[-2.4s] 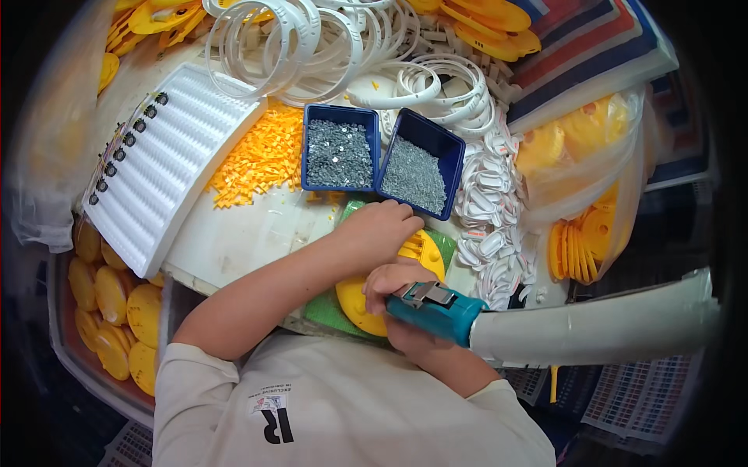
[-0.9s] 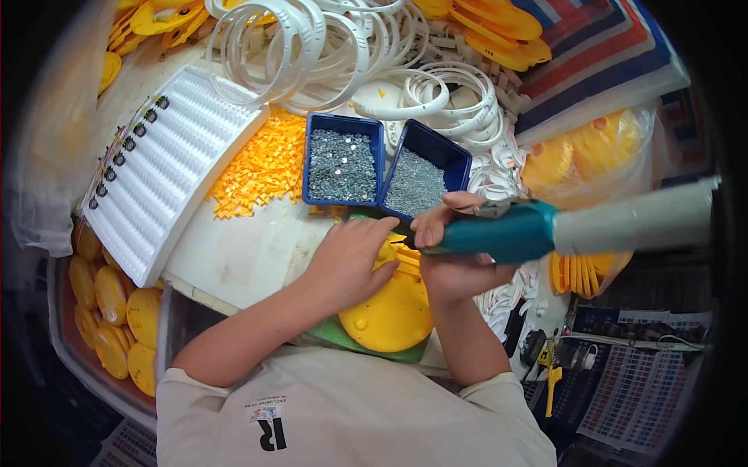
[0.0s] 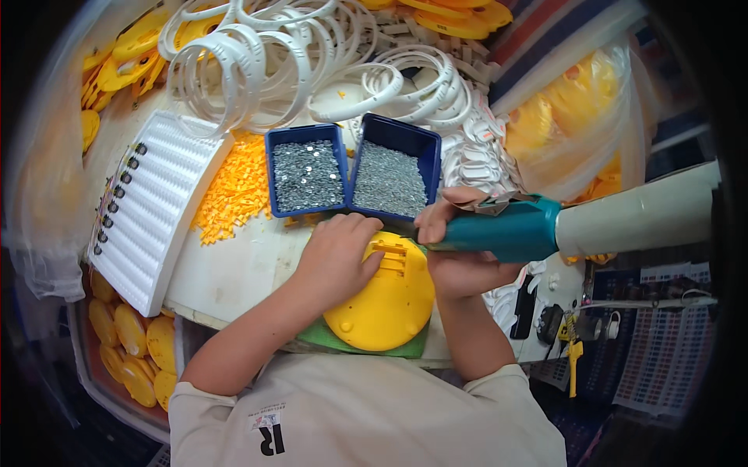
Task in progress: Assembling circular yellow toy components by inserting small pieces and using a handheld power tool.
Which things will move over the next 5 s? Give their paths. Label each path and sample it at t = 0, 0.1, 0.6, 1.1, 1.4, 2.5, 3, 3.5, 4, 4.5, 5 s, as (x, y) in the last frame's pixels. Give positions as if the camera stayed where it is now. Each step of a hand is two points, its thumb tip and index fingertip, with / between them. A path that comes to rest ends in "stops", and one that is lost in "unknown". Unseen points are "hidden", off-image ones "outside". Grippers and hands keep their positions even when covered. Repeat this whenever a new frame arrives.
teal electric screwdriver: (497, 230) (503, 235) (471, 229) (525, 285) (500, 296) (471, 370) (483, 367) (411, 377) (446, 332) (415, 311) (523, 187)
assembled round yellow toy: (378, 292) (378, 294) (372, 294) (371, 290) (367, 285) (372, 277) (378, 282) (380, 280) (377, 286) stops
left hand: (380, 258)/(377, 227) (398, 263)/(395, 234) (411, 271)/(409, 224) (423, 290)/(420, 257) (423, 317)/(422, 287) (393, 330)/(405, 299) (345, 342)/(372, 294) (348, 336)/(365, 298) (342, 335)/(345, 309) (343, 334)/(345, 310) (348, 343)/(372, 300)
right hand: (531, 250)/(446, 184) (536, 256)/(461, 193) (503, 239)/(431, 208) (553, 309)/(490, 239) (525, 309)/(467, 266) (477, 380)/(429, 330) (502, 383)/(438, 319) (389, 390)/(349, 348) (459, 353)/(391, 278) (436, 339)/(361, 275) (465, 256)/(436, 238)

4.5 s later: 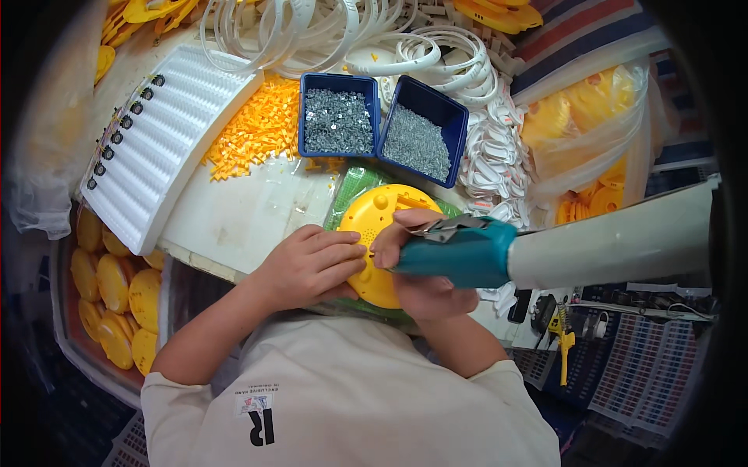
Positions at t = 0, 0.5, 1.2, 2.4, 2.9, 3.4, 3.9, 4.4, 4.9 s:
teal electric screwdriver: (456, 253) (560, 169) stops
assembled round yellow toy: (393, 245) (384, 247) (403, 233) (351, 234) (126, 321) (116, 321) (113, 342) stops
left hand: (353, 291)/(360, 264) (355, 302)/(386, 258) (403, 266)/(394, 198) (280, 266)/(265, 209) (120, 355)/(124, 352) (100, 323)/(96, 327) (125, 296)/(111, 290) (97, 212)/(84, 200) (178, 35)/(177, 15)
right hand: (474, 285)/(396, 217) (490, 217)/(460, 200) (456, 256)/(457, 207) (452, 218)/(444, 206) (301, 281)/(294, 275) (296, 271)/(290, 262) (294, 271)/(291, 262) (335, 240)/(341, 244) (336, 252)/(349, 259)

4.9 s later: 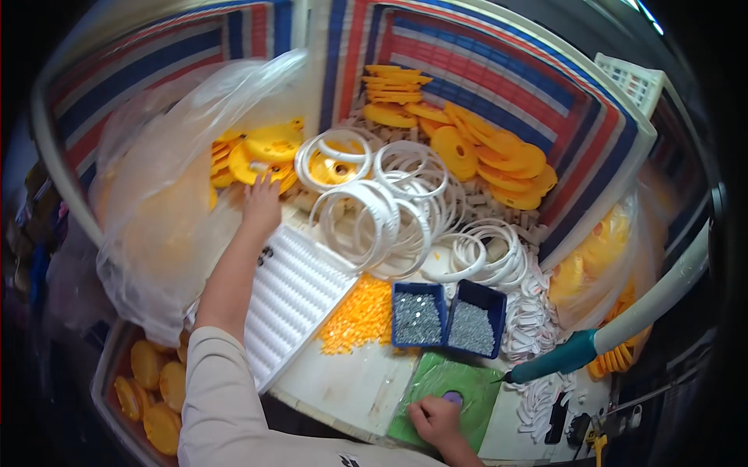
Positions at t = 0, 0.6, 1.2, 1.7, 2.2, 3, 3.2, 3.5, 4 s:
yellow toy base with wired mechanism: (259, 165) (247, 176) (431, 400) (457, 400) (455, 392) (439, 403) stops
left hand: (278, 204)/(277, 183) (219, 158)/(224, 162) (397, 450)/(408, 443) (414, 407)/(409, 375) (440, 363)/(448, 348) (389, 419)/(395, 399) (391, 412)/(398, 400) (395, 400)/(391, 413) (398, 393)/(401, 386)
right hand: (409, 407)/(418, 412) (404, 409)/(411, 412) (466, 397)/(454, 385) (487, 411)/(477, 405) (451, 438)/(414, 457) (449, 409)/(452, 404) (440, 415)/(446, 398) (404, 416)/(408, 397) (411, 403)/(415, 390)

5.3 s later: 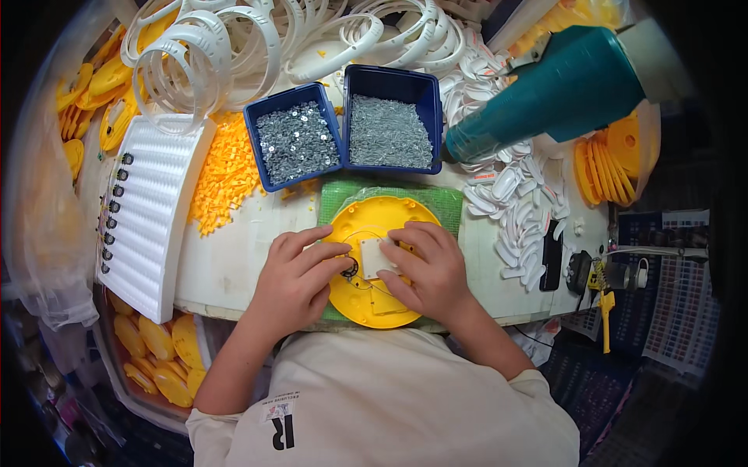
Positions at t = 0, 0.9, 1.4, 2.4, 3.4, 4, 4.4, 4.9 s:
small white curved label piece: hidden (495, 137) (399, 187) (383, 194) stops
yellow round lid with center hole: hidden hidden hidden hidden outside (162, 122) (221, 216) (285, 234)
white plastic ring: (334, 49) (334, 49) (334, 49) (334, 49) (334, 49) (330, 50) (365, 37) (538, 211)
left hand: (322, 279)/(348, 260) (318, 268)/(324, 245) (322, 267)/(324, 242) (324, 267)/(323, 242) (317, 254)/(309, 216) (164, 190)/(169, 157) (169, 254)/(184, 217) (188, 239)/(229, 203)
right hand: (386, 276)/(387, 248) (478, 143)/(480, 131) (413, 200)/(405, 188) (465, 84)/(464, 76) outside (322, 82)/(325, 64) (426, 13)/outside (557, 230)/(554, 216)

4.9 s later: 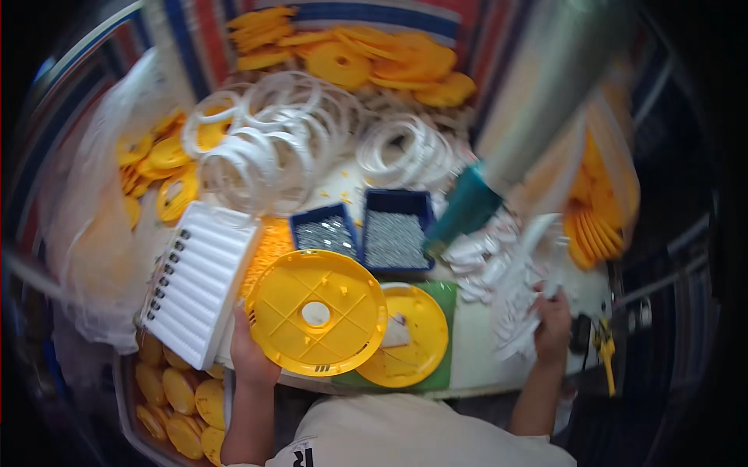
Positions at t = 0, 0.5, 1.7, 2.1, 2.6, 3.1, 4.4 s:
yellow round lid with center hole: (316, 313) (371, 344) (370, 353) (367, 351) (346, 315) (418, 320) (400, 334)
white plastic ring: (526, 286) (390, 345) (373, 360) (370, 356) (347, 317) (420, 325) hidden
left hand: (241, 306)/(274, 286) (293, 326)/(318, 319) (304, 327)/(331, 320) (323, 346)/(329, 317) (279, 300)/(299, 297) (338, 315)/(345, 304) (349, 338)/(355, 314)
right hand: (540, 297)/(537, 286) (447, 335)/(445, 333) (413, 318)/(409, 299) (418, 316)/(416, 310) (389, 359)/(382, 331) (403, 342)/(392, 323) (413, 349)/(405, 329)

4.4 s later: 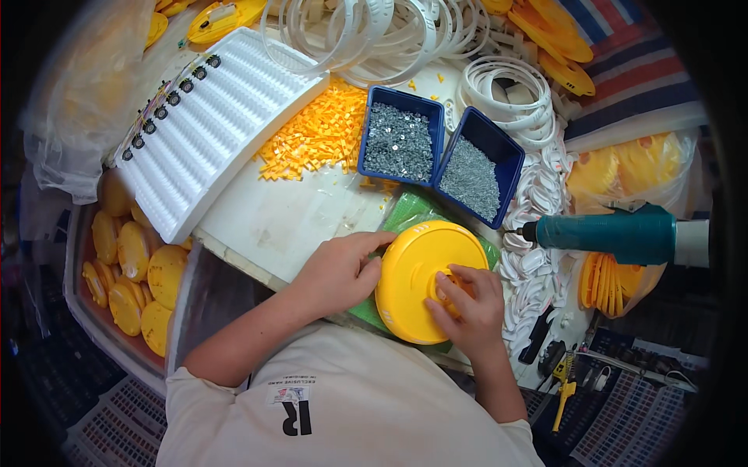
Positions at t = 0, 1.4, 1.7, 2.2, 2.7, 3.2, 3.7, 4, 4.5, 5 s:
yellow toy base with wired mechanism: (432, 287) (452, 305) (466, 268) (430, 275) (442, 278) stops
small white curved label piece: hidden (458, 298) (441, 313) hidden hidden hidden hidden hidden hidden hidden
yellow round lid with center hole: (434, 281) (441, 323) (434, 316) hidden hidden hidden hidden hidden hidden hidden
left hand: (376, 261)/(393, 235) (414, 318)/(421, 260) (396, 287)/(441, 246) (368, 301)/(391, 296) (444, 206)/(460, 190) (456, 184)/(455, 175) (395, 286)/(403, 279) (394, 289)/(401, 281) (394, 291)/(404, 283) (453, 177)/(456, 168)
right hand: (435, 302)/(441, 278) (482, 335)/(477, 287) (467, 333)/(489, 290) (478, 241)/(485, 230) (486, 204)/(489, 199) (467, 284)/(471, 276) (472, 264)/(480, 256) (471, 189)/(477, 185) (481, 194)/(485, 190) (475, 245)/(474, 239)

